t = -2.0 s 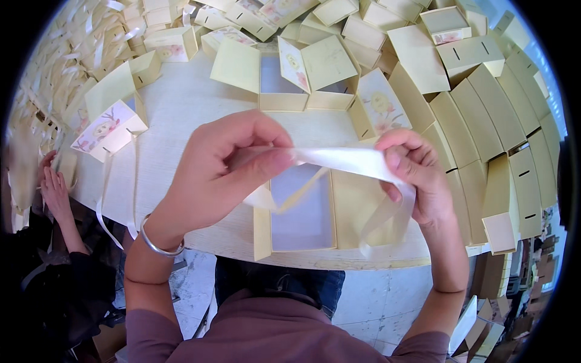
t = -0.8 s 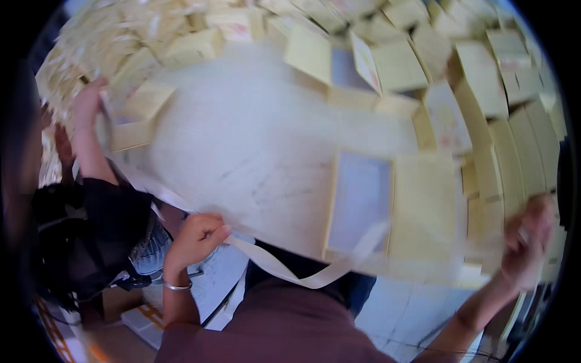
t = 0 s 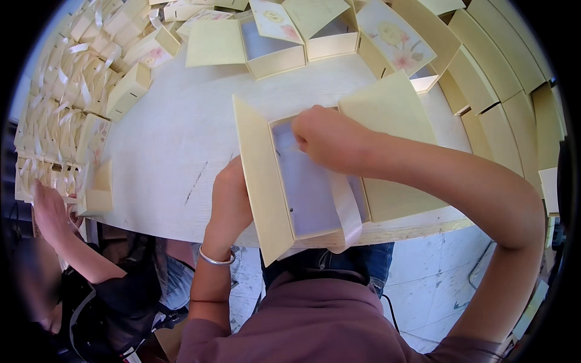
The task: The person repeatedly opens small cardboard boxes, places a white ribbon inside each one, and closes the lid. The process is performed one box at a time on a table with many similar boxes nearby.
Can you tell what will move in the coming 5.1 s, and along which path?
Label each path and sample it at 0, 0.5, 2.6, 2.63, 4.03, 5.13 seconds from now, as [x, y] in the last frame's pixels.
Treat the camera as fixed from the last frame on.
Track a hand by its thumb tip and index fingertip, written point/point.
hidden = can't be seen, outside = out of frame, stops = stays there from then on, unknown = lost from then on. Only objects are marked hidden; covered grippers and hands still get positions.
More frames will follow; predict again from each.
cream cardboard gift box with floral lid: [318, 177] [318, 173] [320, 173] [320, 173] [338, 173] [318, 194]
white satin ribbon: [347, 213] [338, 213] [329, 218] [328, 218] [199, 189] [352, 137]
left hand: [271, 181]/[268, 161] [274, 180]/[270, 160] [269, 174]/[265, 161] [269, 173]/[265, 161] [162, 215]/[163, 219] [290, 162]/[283, 153]
right hand: [305, 141]/[310, 144] [299, 147]/[301, 152] [294, 144]/[297, 147] [294, 143]/[298, 147] [312, 138]/[306, 127] [405, 124]/[388, 101]

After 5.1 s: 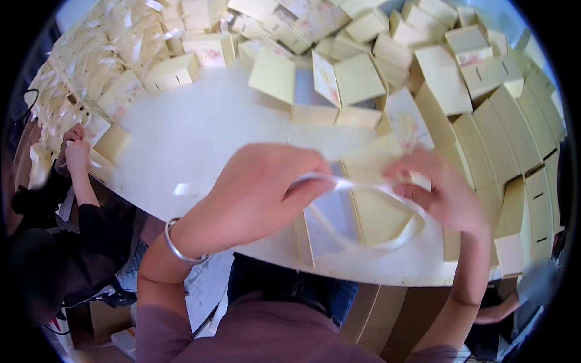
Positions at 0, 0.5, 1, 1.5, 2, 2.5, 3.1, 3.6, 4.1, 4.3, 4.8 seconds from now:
cream cardboard gift box with floral lid: [331, 213] [331, 213] [311, 204] [315, 202] [320, 203] [313, 206] [313, 203] [313, 203] [310, 212] [272, 207] [176, 136]
white satin ribbon: [359, 186] [422, 212] [315, 253] [297, 231] [301, 233] [294, 211] [329, 252] [233, 193] [227, 224] [209, 243] [131, 195]
left hand: [321, 187]/[316, 180] [341, 268]/[343, 233] [282, 262]/[274, 256] [281, 264]/[272, 257] [285, 267]/[278, 259] [280, 256]/[278, 231] [245, 230]/[243, 228] [218, 226]/[206, 161] [201, 212]/[204, 209] [189, 242]/[189, 238] [142, 217]/[118, 202]
right hand: [395, 186]/[389, 169] [410, 98]/[399, 107] [308, 220]/[309, 222] [305, 233]/[306, 235] [310, 235]/[310, 237] [304, 238]/[302, 241] [320, 215]/[317, 205] [331, 266]/[331, 244] [309, 272]/[317, 253] [278, 261]/[289, 246] [173, 194]/[169, 179]

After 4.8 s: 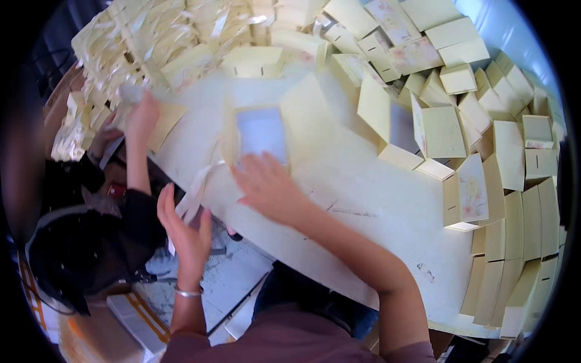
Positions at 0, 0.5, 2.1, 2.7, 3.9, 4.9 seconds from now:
cream cardboard gift box with floral lid: [261, 138] hidden hidden hidden [253, 115] [253, 115]
white satin ribbon: [195, 191] hidden hidden hidden [195, 166] [195, 166]
cream cardboard gift box with floral lid: hidden hidden [526, 126] [412, 272] [404, 255] [390, 260]
left hand: [202, 216]/[179, 196] [367, 70]/[365, 51] [468, 141]/[496, 85] [372, 271]/[401, 249] [418, 267]/[418, 249] [350, 242]/[358, 228]
right hand: [247, 202]/[247, 185] [311, 191]/[306, 182] [318, 160]/[317, 154] [386, 270]/[398, 251] [398, 286]/[416, 271] [424, 309]/[423, 294]

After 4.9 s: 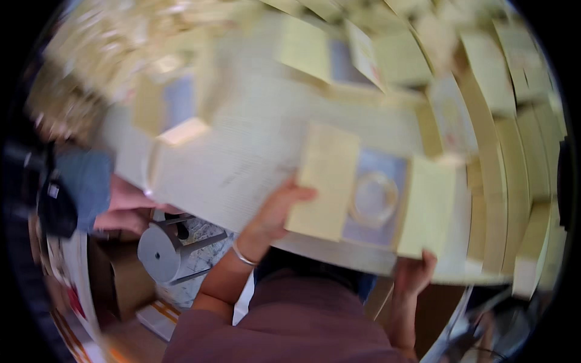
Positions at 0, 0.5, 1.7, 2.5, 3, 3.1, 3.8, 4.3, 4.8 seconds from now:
cream cardboard gift box with floral lid: [374, 200] [396, 180] [393, 181] [393, 181] [393, 181] [393, 181] [393, 181] [393, 181] [393, 186]
white satin ribbon: [374, 198] [374, 198] [358, 229] [430, 267] [417, 298] [409, 292] [353, 263] [407, 280] [406, 241]
left hand: [313, 189]/[322, 172] [302, 191]/[313, 177] [279, 193]/[292, 185] [330, 276]/[337, 273] [332, 284]/[332, 277] [339, 272]/[342, 263] [296, 324]/[308, 323] [270, 284]/[278, 276] [368, 181]/[356, 131]
right hand: [427, 251]/[423, 232] [513, 277]/[523, 254] [420, 223]/[416, 228] [554, 231]/[553, 224] unknown

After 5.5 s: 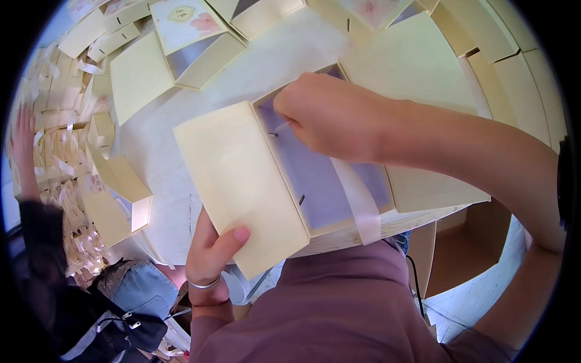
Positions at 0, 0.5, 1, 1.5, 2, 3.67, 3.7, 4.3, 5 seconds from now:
cream cardboard gift box with floral lid: [322, 154] [327, 146] [336, 134] [312, 117] [335, 123] [309, 135] [309, 136] [307, 135] [311, 132]
white satin ribbon: [359, 200] [351, 194] [353, 123] [482, 64] [503, 166] [317, 86] [319, 87] [316, 85] [313, 85]
left hand: [240, 231]/[237, 184] [237, 157]/[231, 138] [246, 123]/[249, 107] [215, 116]/[218, 127] [199, 98]/[210, 101] [281, 207]/[278, 190] [283, 207]/[280, 190] [288, 197]/[281, 174] [284, 197]/[277, 173]
right hand: [299, 120]/[306, 125] [284, 119]/[280, 119] [373, 218]/[320, 136] unknown

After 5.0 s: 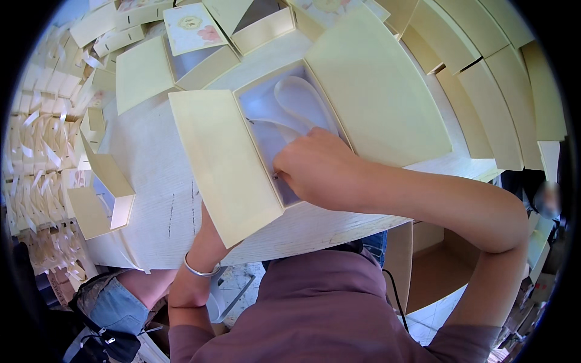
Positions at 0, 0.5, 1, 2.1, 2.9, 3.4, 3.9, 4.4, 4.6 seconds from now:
cream cardboard gift box with floral lid: [292, 132] [285, 125] [268, 209] hidden hidden hidden [103, 208] stops
white satin ribbon: [295, 104] [299, 123] [188, 254] [130, 260] stops
cream cardboard gift box with floral lid: hidden hidden hidden hidden hidden hidden [293, 308] [324, 237] [311, 239]
left hand: [263, 200]/[258, 176] [228, 189]/[223, 172] [136, 268]/[138, 265] unknown
right hand: [291, 175]/[290, 178] [296, 214]/[275, 191] [320, 254]/[325, 236] [227, 180]/[213, 168] [206, 191]/[201, 180] [241, 107]/[230, 113] [364, 210]/[383, 165] [348, 197]/[340, 170] [337, 146]/[332, 133]

